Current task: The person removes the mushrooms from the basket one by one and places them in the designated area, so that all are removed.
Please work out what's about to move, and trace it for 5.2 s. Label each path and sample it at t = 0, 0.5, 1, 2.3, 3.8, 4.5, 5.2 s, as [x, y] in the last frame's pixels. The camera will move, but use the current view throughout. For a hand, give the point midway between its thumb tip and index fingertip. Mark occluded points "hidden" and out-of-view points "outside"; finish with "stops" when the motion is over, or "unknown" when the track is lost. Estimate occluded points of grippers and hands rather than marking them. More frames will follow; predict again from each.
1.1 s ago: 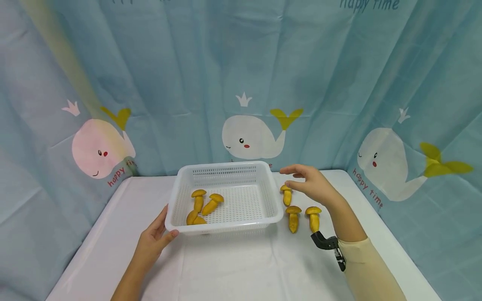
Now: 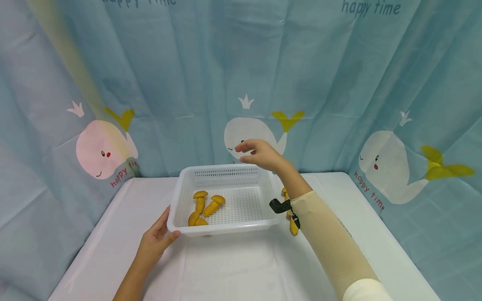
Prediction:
yellow toy mushroom: [215, 205] [215, 205] [215, 205] [215, 205] [214, 206] [216, 192] [223, 184]
right hand: [233, 155] [219, 165] [211, 176] [212, 198] [212, 200] [214, 186] [220, 178]

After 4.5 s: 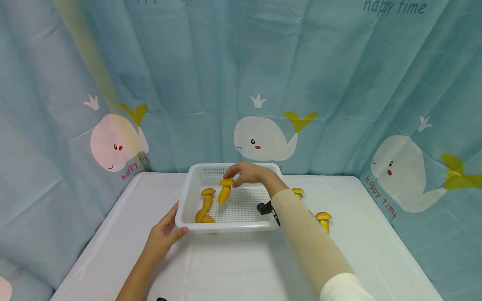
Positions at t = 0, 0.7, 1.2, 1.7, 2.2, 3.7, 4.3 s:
yellow toy mushroom: [225, 191] [233, 183] [245, 180] [264, 180] [283, 182] [317, 195] [317, 198]
right hand: [223, 185] [230, 176] [244, 173] [262, 171] [281, 174] [315, 189] [314, 193]

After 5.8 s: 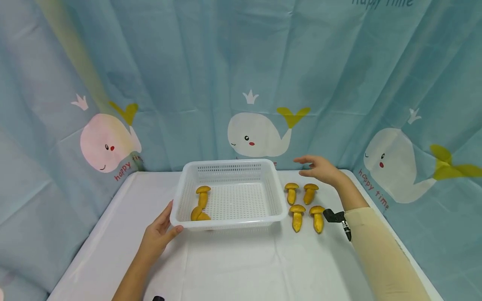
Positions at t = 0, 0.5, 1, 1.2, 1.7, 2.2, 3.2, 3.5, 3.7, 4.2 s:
right hand: [292, 168] [268, 167] [244, 172] [234, 175] [206, 184] [190, 193] [189, 210] stops

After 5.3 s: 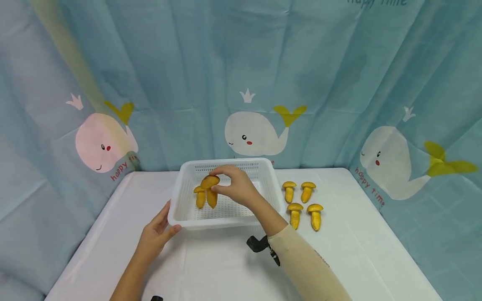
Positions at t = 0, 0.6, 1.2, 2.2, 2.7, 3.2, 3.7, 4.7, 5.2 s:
yellow toy mushroom: [211, 190] [247, 192] [286, 194] [314, 190] [325, 196] [331, 202] [333, 211] [334, 216] [335, 216]
right hand: [205, 182] [244, 185] [286, 188] [314, 183] [324, 188] [329, 196] [330, 204] [330, 209] [332, 199]

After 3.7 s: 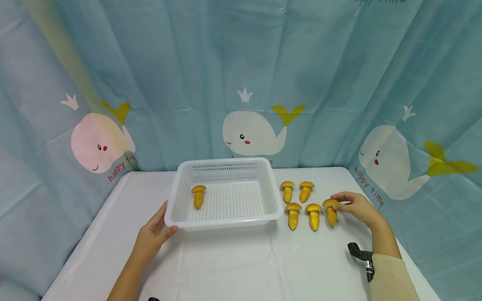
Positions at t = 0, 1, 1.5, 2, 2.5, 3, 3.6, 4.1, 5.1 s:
right hand: [328, 204] [329, 209] [330, 199] [324, 185] [298, 162] [255, 142] [212, 149] [196, 164] [192, 186]

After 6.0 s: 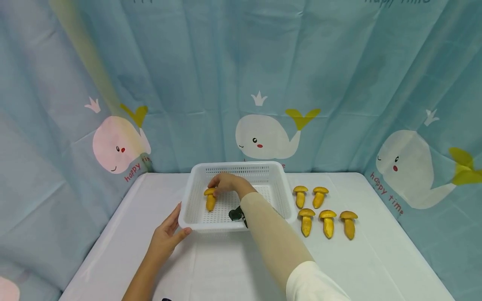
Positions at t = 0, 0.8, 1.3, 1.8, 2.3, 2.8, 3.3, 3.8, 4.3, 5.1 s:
yellow toy mushroom: [211, 199] [207, 184] [212, 183] [225, 191] [243, 202] [265, 213] [282, 213] [291, 208] [303, 201] [324, 191]
right hand: [205, 193] [200, 176] [205, 175] [221, 182] [241, 194] [263, 204] [280, 205] [291, 201] [303, 194] [324, 184]

